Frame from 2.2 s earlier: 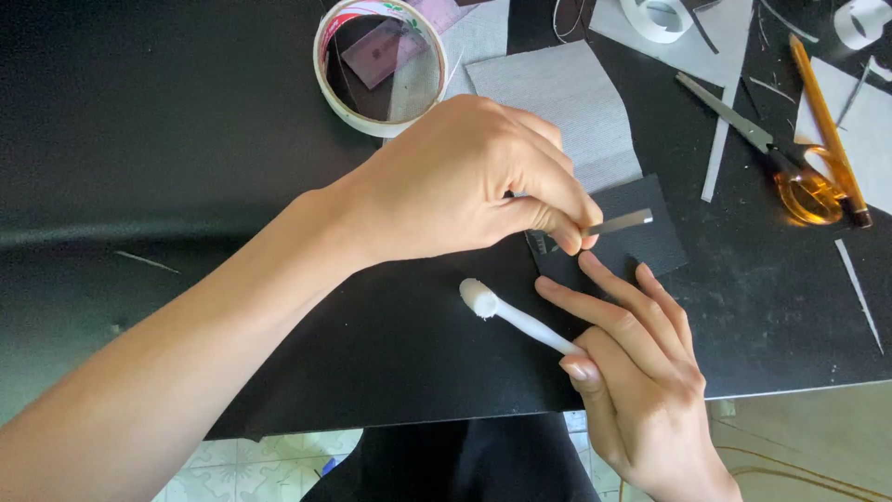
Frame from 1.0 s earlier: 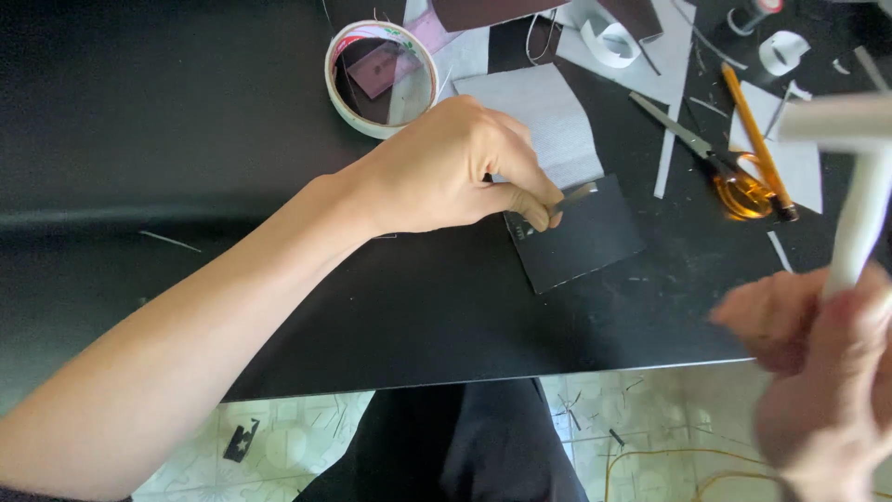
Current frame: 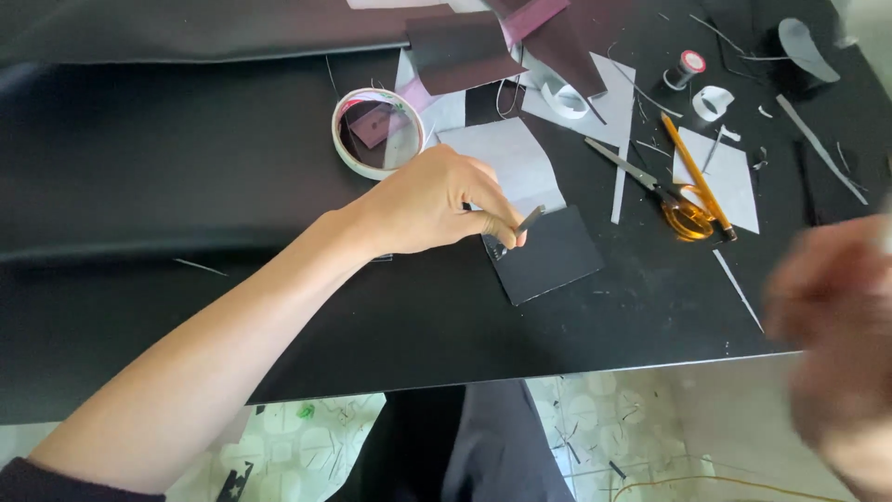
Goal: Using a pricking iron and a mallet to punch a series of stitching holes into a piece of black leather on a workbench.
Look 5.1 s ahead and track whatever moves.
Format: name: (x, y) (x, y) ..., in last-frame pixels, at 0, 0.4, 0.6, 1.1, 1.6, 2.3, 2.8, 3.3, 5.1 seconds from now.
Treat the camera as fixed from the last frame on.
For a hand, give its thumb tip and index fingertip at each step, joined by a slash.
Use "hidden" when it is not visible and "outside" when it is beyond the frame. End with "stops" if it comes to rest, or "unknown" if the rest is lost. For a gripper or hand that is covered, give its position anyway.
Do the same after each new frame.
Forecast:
white plastic mallet: (623, 235) (584, 239) (856, 135) (663, 204) (844, 144) (598, 226) (879, 130) (590, 228) hidden
right hand: (859, 233)/(792, 287) (654, 297)/(677, 338) (868, 276)/(757, 337) (741, 296)/(690, 324) (855, 258)/(782, 327) (660, 306)/(679, 326) (871, 291)/(851, 343) (667, 308)/(642, 289) (874, 271)/(852, 308)

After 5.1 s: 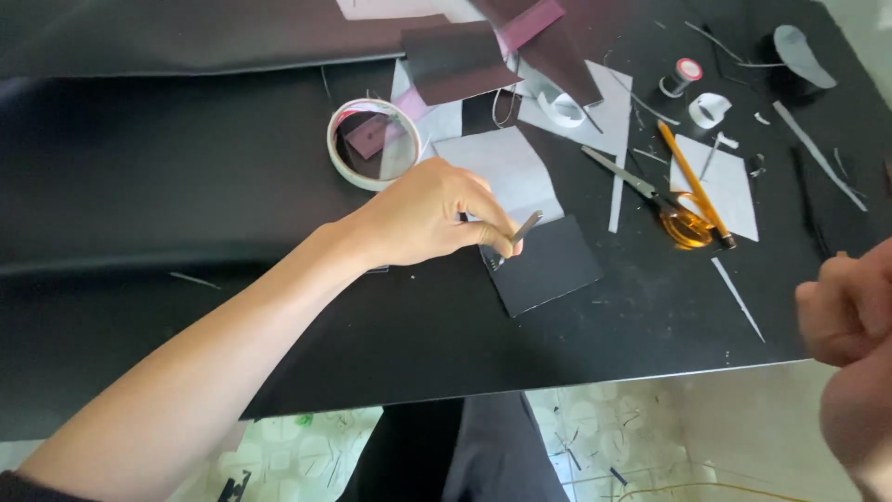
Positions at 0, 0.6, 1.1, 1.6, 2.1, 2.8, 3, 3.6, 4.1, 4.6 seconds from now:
metal pricking iron: (519, 236) (518, 233) (515, 231) (504, 210) (498, 201) (513, 208) (514, 218) (513, 219) (526, 233) (534, 245)
white plastic mallet: hidden (652, 210) (475, 370) (482, 338) stops
left hand: (515, 246)/(519, 253) (516, 246)/(523, 249) (511, 246)/(522, 244) (505, 227)/(503, 231) (505, 209)/(496, 226) (520, 225)/(515, 227) (517, 237)/(513, 237) (514, 238)/(512, 238) (520, 245)/(512, 253) (501, 235)/(512, 254)
right hand: (877, 280)/(855, 317) (716, 334)/(694, 305) (532, 387)/(540, 394) (525, 358)/(534, 382) stops

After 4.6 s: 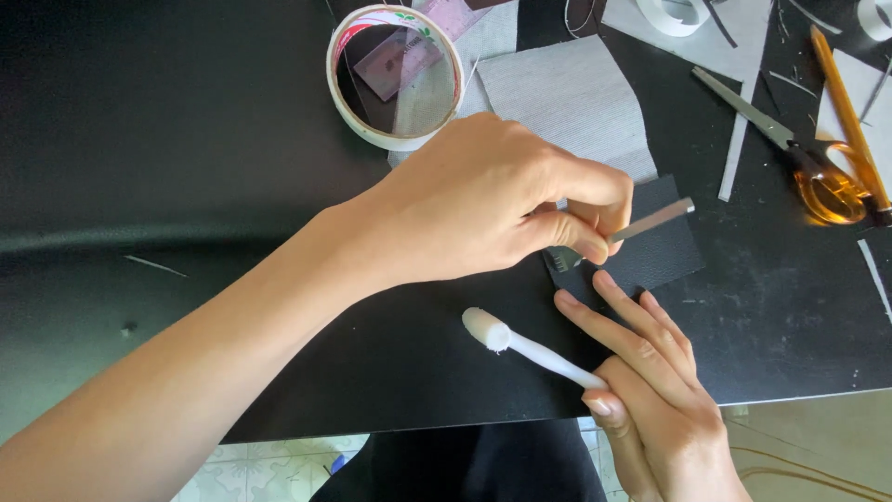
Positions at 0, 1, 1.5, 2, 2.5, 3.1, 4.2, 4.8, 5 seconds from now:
metal pricking iron: (622, 234) (618, 245) (617, 239) (604, 234) (608, 234) (611, 234) (601, 236) (610, 234) (613, 244)
white plastic mallet: (530, 349) (525, 341) outside (715, 198) (842, 175) outside hidden hidden outside
left hand: (570, 213)/(587, 245) (606, 255)/(600, 255) (598, 252)/(598, 255) (587, 241)/(585, 252) (583, 235)/(582, 259) (590, 241)/(585, 255) (591, 249)/(583, 257) (600, 255)/(605, 243) (591, 251)/(579, 262)
right hand: (594, 394)/(592, 415) (597, 385)/(576, 395) outside/(803, 409) (868, 327)/(842, 325) outside outside/(880, 340) outside outside/(870, 425) outside

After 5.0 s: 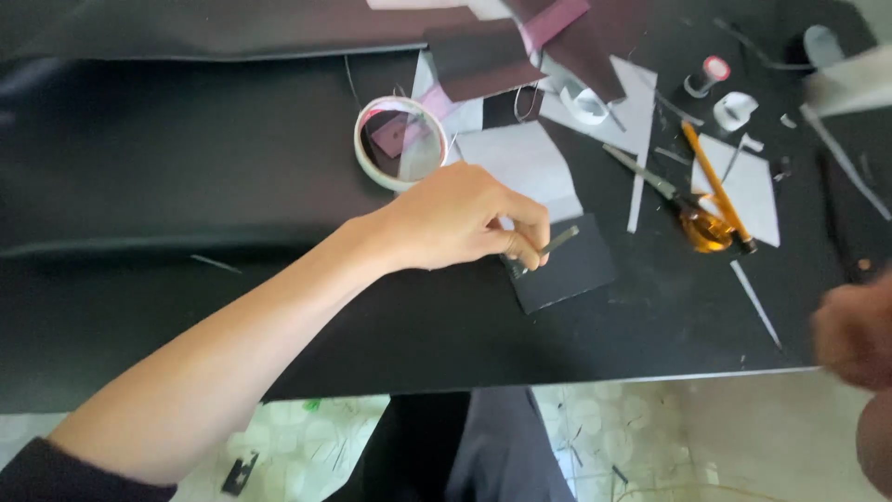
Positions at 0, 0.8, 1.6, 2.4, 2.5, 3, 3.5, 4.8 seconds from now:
metal pricking iron: (546, 248) (539, 251) (537, 243) (516, 186) (516, 185) (513, 151) (543, 225) (544, 242)
white plastic mallet: (878, 119) (850, 164) (721, 281) (481, 333) (481, 332) (483, 330) (480, 329) (478, 336)
left hand: (533, 253)/(525, 261) (529, 253)/(522, 261) (531, 255)/(526, 259) (522, 201)/(515, 206) (522, 199)/(513, 206) (521, 174)/(522, 168) (547, 242)/(538, 247) (537, 249)/(528, 260)
right hand: (848, 302)/(843, 317) (775, 326)/(800, 334) (749, 363)/(691, 371) (527, 360)/(540, 383) (526, 358)/(541, 384) (532, 353)/(537, 384) (532, 351)/(534, 380) (531, 359)/(538, 381)

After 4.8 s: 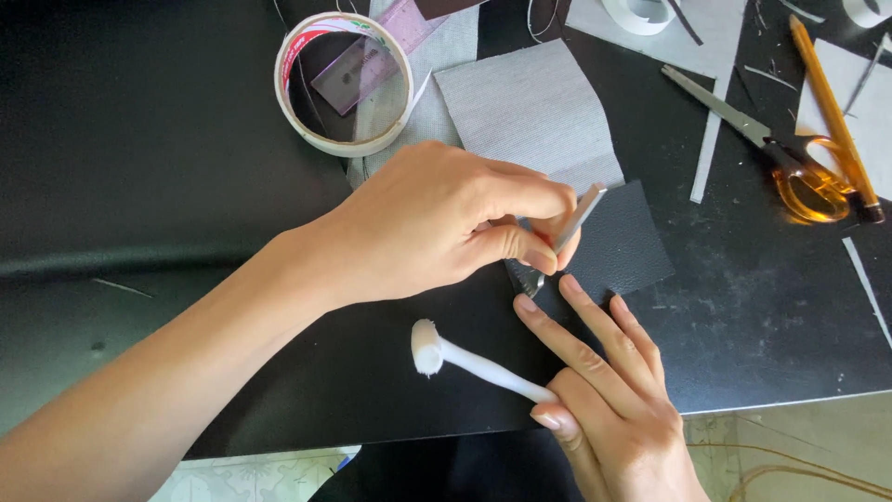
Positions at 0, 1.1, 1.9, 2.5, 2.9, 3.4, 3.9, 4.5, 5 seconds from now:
metal pricking iron: (564, 238) (569, 254) (571, 259) (550, 280) (570, 263) stops
white plastic mallet: (471, 363) (494, 359) (847, 284) (642, 278) outside outside (697, 240) outside (874, 258)
left hand: (555, 248)/(539, 266) (551, 249)/(541, 278) (553, 266)/(550, 289) (551, 267)/(564, 287) (547, 258)/(536, 293) (550, 266)/(543, 293) (547, 268)/(539, 290) (553, 266)/(541, 288) (556, 276)/(546, 287)
right hand: (539, 412)/(552, 418) (559, 422)/(557, 414) outside/(765, 463) (814, 388)/(764, 388) outside outside (834, 387)/(805, 377) outside/(887, 391) outside

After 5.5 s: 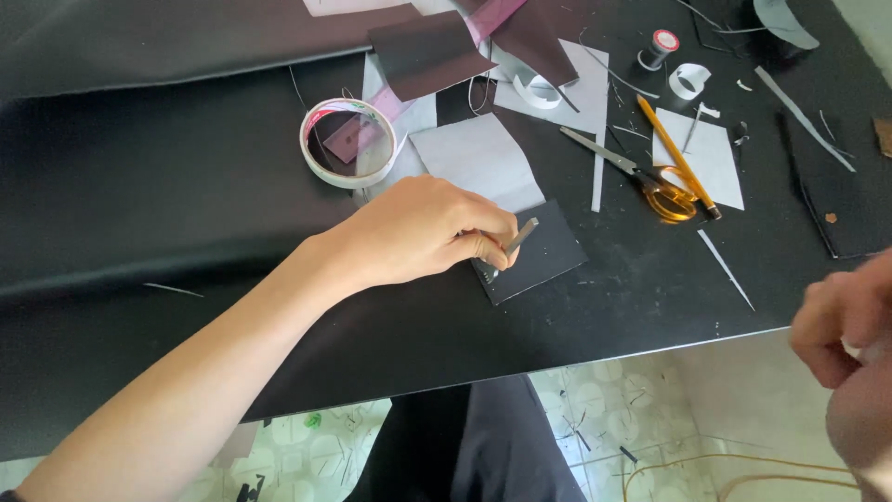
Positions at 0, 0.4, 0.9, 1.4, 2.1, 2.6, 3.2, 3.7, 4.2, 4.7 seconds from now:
white plastic mallet: (651, 231) (626, 238) (798, 160) (579, 257) (805, 154) (817, 155) (478, 351) (588, 272) (701, 213) (720, 218)
right hand: (864, 321)/(828, 350) (726, 314)/(732, 383) (822, 259)/(814, 351) (703, 328)/(688, 340) (763, 292)/(737, 331) (762, 292)/(773, 357) (518, 398)/(562, 397) (632, 343)/(621, 362) (735, 315)/(711, 352) (732, 342)/(710, 358)

